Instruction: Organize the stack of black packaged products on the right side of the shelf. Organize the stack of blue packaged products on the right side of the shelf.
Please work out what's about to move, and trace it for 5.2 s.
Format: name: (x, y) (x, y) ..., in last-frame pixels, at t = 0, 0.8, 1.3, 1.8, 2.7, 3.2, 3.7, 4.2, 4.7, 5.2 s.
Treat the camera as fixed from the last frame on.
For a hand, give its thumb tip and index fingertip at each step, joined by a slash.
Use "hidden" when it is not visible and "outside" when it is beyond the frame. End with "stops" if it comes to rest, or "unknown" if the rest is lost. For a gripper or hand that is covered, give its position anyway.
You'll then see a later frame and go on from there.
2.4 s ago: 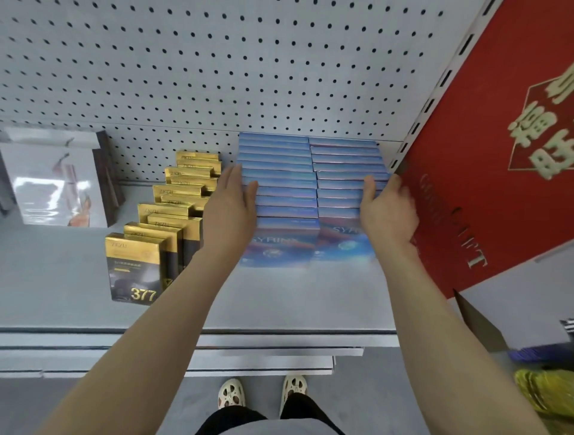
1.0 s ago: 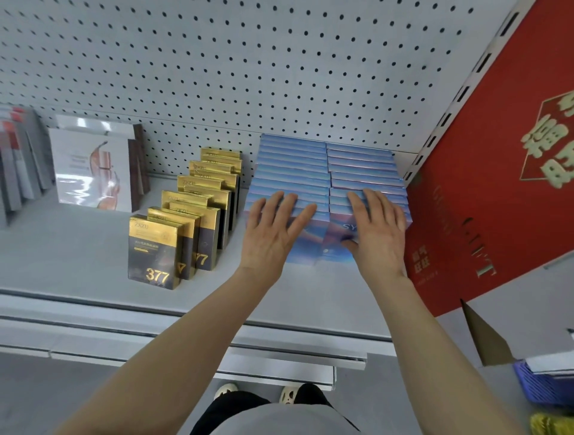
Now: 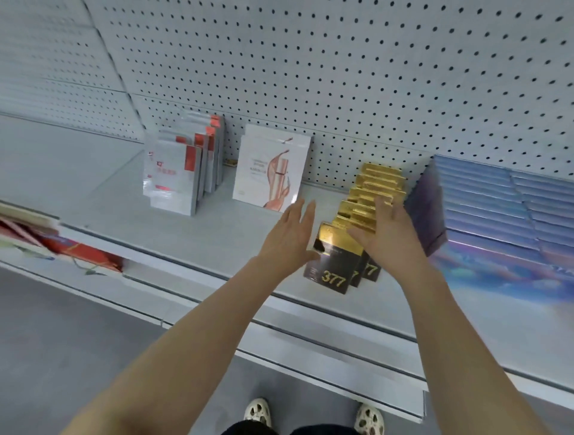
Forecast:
row of black and gold 377 boxes: (357, 229) (369, 200) (369, 200) (370, 199) (348, 193) (345, 190) (344, 197) stops
few loose blue Syrinx boxes: (484, 265) (484, 265) (484, 265) (484, 265) (484, 265) (484, 265) (484, 265) (516, 319) (557, 368) outside
left hand: (321, 255)/(313, 201) (348, 232)/(342, 195) (360, 232)/(346, 175) (364, 225)/(355, 166) (348, 223)/(341, 168) (341, 232)/(334, 185) (332, 230)/(312, 187) (430, 315)/(419, 283) (476, 305)/(464, 287) (462, 243)/(483, 211)
right hand: (350, 226)/(376, 199) (366, 233)/(375, 193) (383, 178)/(406, 169) (375, 166)/(396, 164) (363, 171)/(363, 167) (338, 231)/(358, 178) (352, 229)/(369, 180) (492, 278)/(489, 253) (483, 381)/(501, 332) (537, 326)/(529, 304)

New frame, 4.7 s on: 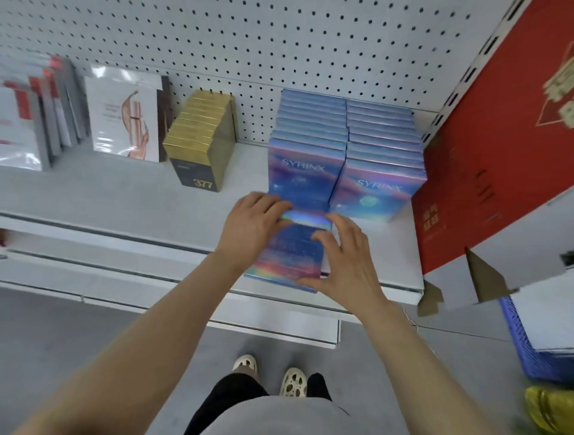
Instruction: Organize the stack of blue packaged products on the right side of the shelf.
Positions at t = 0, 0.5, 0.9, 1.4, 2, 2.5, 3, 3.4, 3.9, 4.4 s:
row of blue Syrinx boxes: (381, 160) (381, 160) (379, 162) (372, 163) (372, 163) (371, 170) (368, 174) (366, 174) (370, 162) (372, 161)
few loose blue Syrinx boxes: (294, 247) (305, 212) (367, 196) hidden hidden hidden hidden hidden hidden hidden
left hand: (289, 218)/(285, 205) (291, 167)/(304, 134) (297, 180)/(317, 141) (293, 177)/(311, 126) (325, 192)/(331, 132) (346, 184)/(339, 129) (344, 185)/(339, 129) (344, 182)/(340, 130) (339, 185)/(337, 131) (335, 182)/(337, 132)
right hand: (296, 282)/(315, 239) (335, 229)/(330, 211) (375, 202)/(402, 165) (358, 195)/(404, 142) (363, 189)/(410, 144) (390, 135)/(407, 141) (375, 117)/(396, 108) (375, 119)/(391, 110) (363, 197)/(374, 140) (348, 192)/(358, 136)

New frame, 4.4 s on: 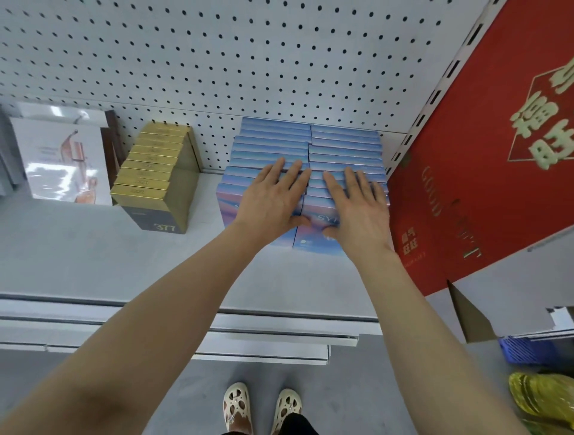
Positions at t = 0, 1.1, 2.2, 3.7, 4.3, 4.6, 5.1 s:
row of blue Syrinx boxes: (345, 188) (343, 186) (342, 191) (331, 170) (342, 184) stops
left hand: (309, 218)/(305, 166) (314, 221)/(303, 167) (310, 220)/(301, 168) (243, 130)/(252, 124) (240, 152)/(248, 148) (253, 152)/(235, 129) (294, 226)/(288, 166)
right hand: (323, 227)/(328, 170) (333, 188)/(357, 163) (352, 151)/(380, 131) (277, 204)/(311, 162) (301, 228)/(327, 165) (306, 231)/(330, 167) (328, 228)/(331, 174)

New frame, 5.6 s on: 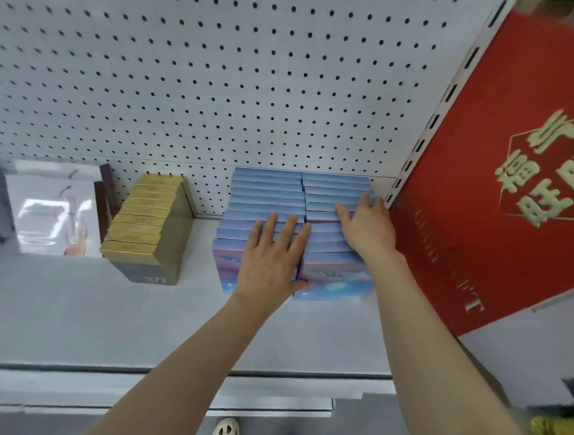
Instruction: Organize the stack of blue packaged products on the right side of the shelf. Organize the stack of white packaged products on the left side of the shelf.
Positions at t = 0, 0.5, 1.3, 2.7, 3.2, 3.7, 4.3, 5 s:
left hand: (308, 283)/(303, 223) (305, 281)/(300, 222) (294, 274)/(294, 217) (278, 279)/(280, 232) (281, 275)/(277, 230) (268, 278)/(266, 248) (192, 316)/(187, 290) outside
right hand: (339, 204)/(368, 194) (335, 201)/(356, 186) (320, 285)/(323, 232) (306, 271)/(321, 224) (304, 281)/(326, 226) (314, 287)/(328, 238) (245, 316)/(249, 276) (62, 236)/(47, 182)

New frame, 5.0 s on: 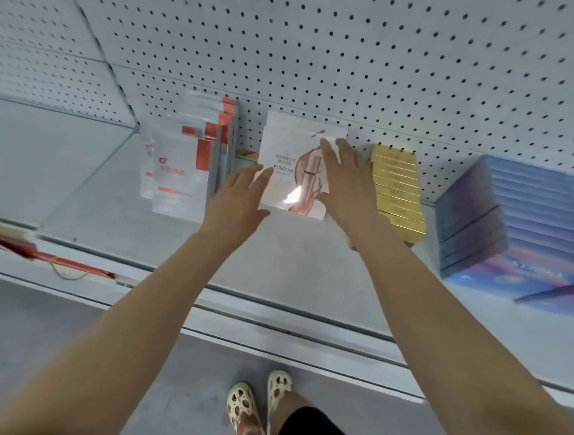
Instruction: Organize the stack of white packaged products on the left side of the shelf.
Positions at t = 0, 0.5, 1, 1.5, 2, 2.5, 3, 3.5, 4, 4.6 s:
pair of white Marubi boxes: (300, 166) (300, 160) (297, 147) (290, 146) (287, 140) (292, 141) stops
row of white boxes with red corners: (187, 157) (187, 157) (187, 157) (187, 157) (187, 157) (206, 162) (203, 141) (188, 129) (185, 125) (182, 127)
left hand: (265, 214)/(265, 169) (270, 176)/(257, 138) (272, 151)/(264, 128) (270, 148)/(257, 124) (257, 174)/(245, 132) (179, 177)/(165, 141) (176, 151)/(169, 109) (164, 143)/(162, 99) (159, 148)/(166, 117) (157, 146)/(165, 115)
right hand: (321, 196)/(328, 141) (317, 169)/(331, 117) (308, 156)/(338, 121) (300, 155)/(325, 125) (282, 136)/(301, 107) (175, 169)/(215, 139) (168, 128)/(210, 108) (154, 139)/(191, 110) (150, 108)/(179, 90) (149, 128)/(176, 81)

